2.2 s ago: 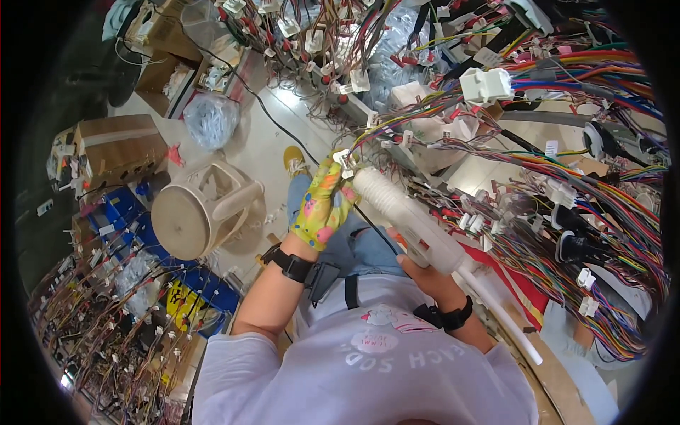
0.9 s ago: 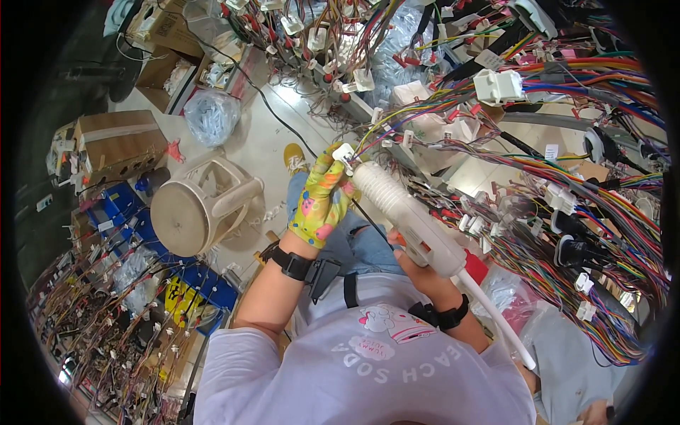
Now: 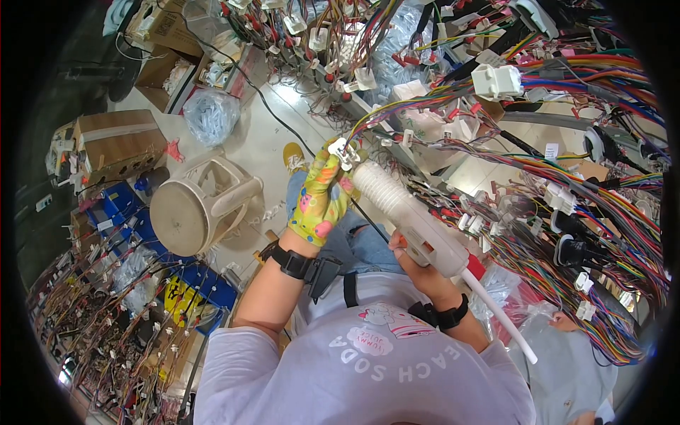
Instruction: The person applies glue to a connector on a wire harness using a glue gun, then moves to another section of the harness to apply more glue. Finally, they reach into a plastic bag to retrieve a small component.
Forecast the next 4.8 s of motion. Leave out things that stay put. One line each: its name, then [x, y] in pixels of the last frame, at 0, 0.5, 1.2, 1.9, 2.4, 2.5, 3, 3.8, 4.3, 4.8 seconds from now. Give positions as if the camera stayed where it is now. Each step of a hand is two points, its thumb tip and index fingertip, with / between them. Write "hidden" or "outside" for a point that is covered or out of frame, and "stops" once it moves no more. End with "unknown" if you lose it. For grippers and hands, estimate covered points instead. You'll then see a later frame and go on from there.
left hand: [333, 158]/[339, 140] [331, 158]/[337, 139] [334, 160]/[335, 139] [332, 157]/[337, 141] [326, 149]/[346, 140] stops

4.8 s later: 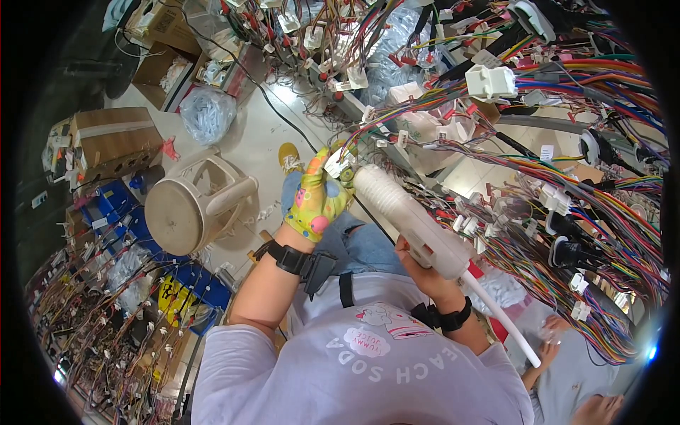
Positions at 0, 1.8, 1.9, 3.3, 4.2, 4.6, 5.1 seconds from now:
white hot glue gun: [413, 222] [414, 220] [414, 220] [415, 220] [417, 219] [420, 220] [443, 230]
wire harness with white connector: [338, 164] [344, 159] [344, 159] [344, 158] [346, 158] [347, 157] [389, 119]
left hand: [318, 148]/[343, 143] [339, 171]/[342, 144] [339, 171]/[342, 145] [341, 173]/[340, 145] [340, 171]/[341, 143] [338, 167]/[340, 141] [374, 126]/[377, 113]
right hand: [402, 255]/[400, 244] [401, 256]/[398, 236] [401, 256]/[398, 237] [403, 256]/[400, 237] [406, 255]/[403, 241] [408, 255]/[404, 241] [423, 266]/[430, 234]

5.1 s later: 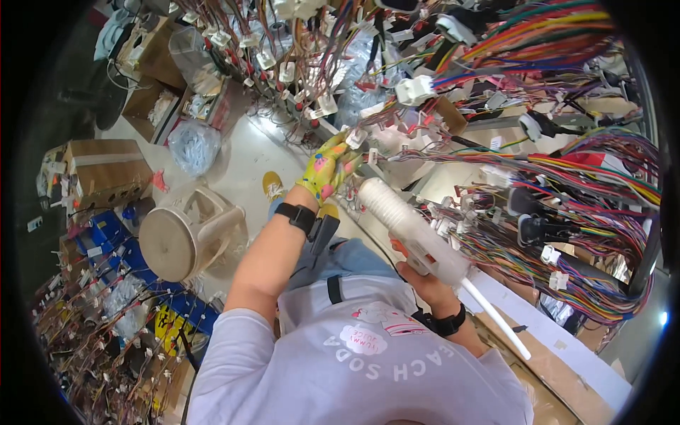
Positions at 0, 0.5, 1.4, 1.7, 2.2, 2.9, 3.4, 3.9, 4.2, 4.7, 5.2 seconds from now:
white hot glue gun: [414, 232] [435, 252] [397, 270] [394, 253] [390, 230] [383, 273] [373, 296] [376, 290] [387, 269] [398, 257] [403, 246]
wire harness with white connector: [374, 156] [390, 150] [366, 189] [385, 192] [389, 186] [392, 224] [372, 226] [345, 184] [311, 190] [313, 184] [326, 180]
left hand: [343, 146]/[346, 134] [390, 156]/[387, 142] [344, 193]/[344, 181] [350, 200]/[359, 187] [343, 200]/[354, 187] [373, 208]/[377, 193] [356, 185]/[353, 171] [357, 191]/[357, 176] [316, 186]/[317, 172] [313, 194]/[317, 171] [319, 184]/[327, 163]
right hand: [400, 267]/[402, 236] [406, 282]/[419, 257] [396, 292]/[397, 264] [393, 268]/[397, 243] [386, 249]/[396, 224] [390, 283]/[387, 263] [386, 303]/[380, 275] [388, 293]/[381, 268] [392, 283]/[388, 254] [400, 278]/[400, 247] [398, 278]/[401, 262]

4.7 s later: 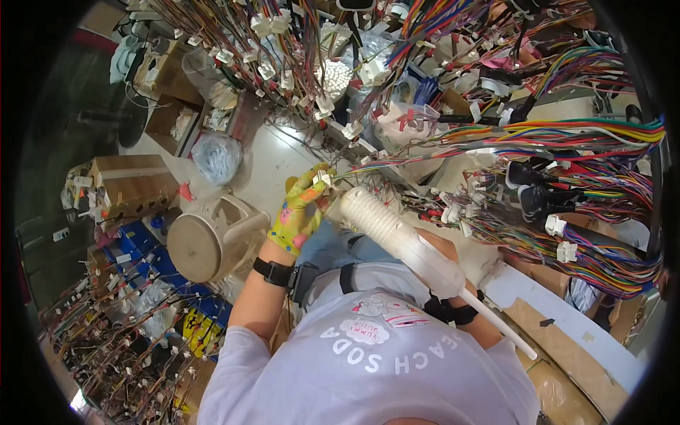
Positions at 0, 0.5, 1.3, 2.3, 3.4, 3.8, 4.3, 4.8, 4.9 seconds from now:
white hot glue gun: [402, 240] [409, 231] [407, 233] [358, 216] stops
wire harness with white connector: [322, 178] [333, 174] [305, 162] [347, 177] [375, 179] [374, 184] [370, 195] [360, 183] [361, 184]
left hand: [319, 185]/[324, 166] [324, 175]/[332, 157] [289, 168]/[307, 149] [307, 199]/[309, 181] [352, 181]/[362, 163] [361, 200]/[367, 180] [352, 206]/[365, 191] [340, 226]/[354, 199] [339, 226]/[353, 199]
right hand: [405, 260]/[403, 230] [406, 263]/[408, 247] [403, 263]/[406, 226] [360, 248]/[372, 178] [361, 244]/[362, 204] [364, 243]/[362, 212] [367, 239]/[358, 214] [370, 240]/[363, 212] [371, 243]/[364, 212]

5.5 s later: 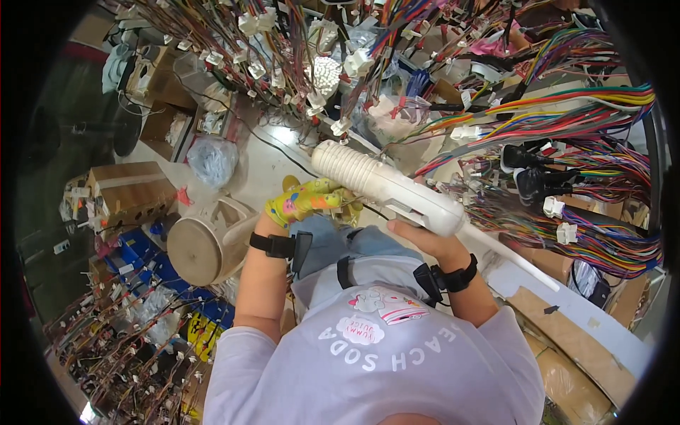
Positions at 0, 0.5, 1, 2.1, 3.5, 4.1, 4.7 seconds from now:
white hot glue gun: [388, 188] [405, 173] [396, 184] [413, 178] [425, 156] [413, 229] [408, 214]
wire harness with white connector: [346, 200] [347, 177] [345, 181] [395, 209] [373, 200] [338, 163] [323, 159]
left hand: [338, 200]/[356, 191] [352, 171]/[352, 162] [354, 185]/[350, 168] [392, 230]/[398, 214] [361, 199]/[363, 185] [330, 164]/[338, 150] [314, 161]/[320, 147]
right hand: [388, 227]/[395, 185] [406, 216]/[408, 184] [399, 228]/[403, 195] [418, 228]/[427, 201] [419, 211]/[426, 195] [397, 263]/[403, 240] [405, 253]/[404, 224]

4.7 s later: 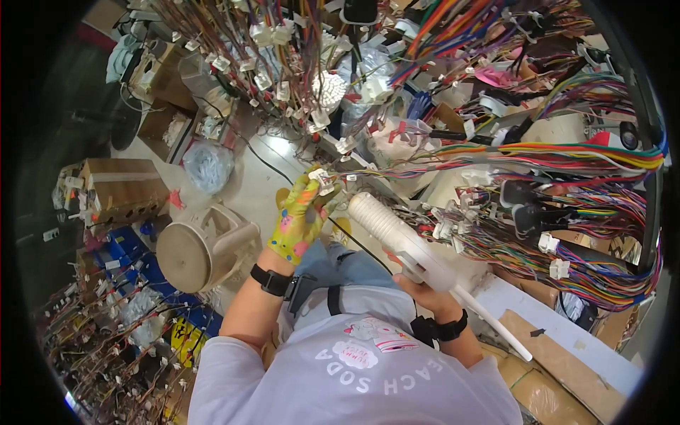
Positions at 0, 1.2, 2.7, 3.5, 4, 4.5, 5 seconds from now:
wire harness with white connector: [322, 181] [341, 184] stops
left hand: [313, 182]/[320, 167] [336, 189]/[344, 173] [329, 184]/[338, 169] [327, 183]/[339, 170] [327, 183]/[338, 170] [328, 185]/[339, 171] [334, 190]/[339, 170]
right hand: [398, 279]/[398, 250] [391, 273]/[388, 250] [391, 270]/[389, 261] stops

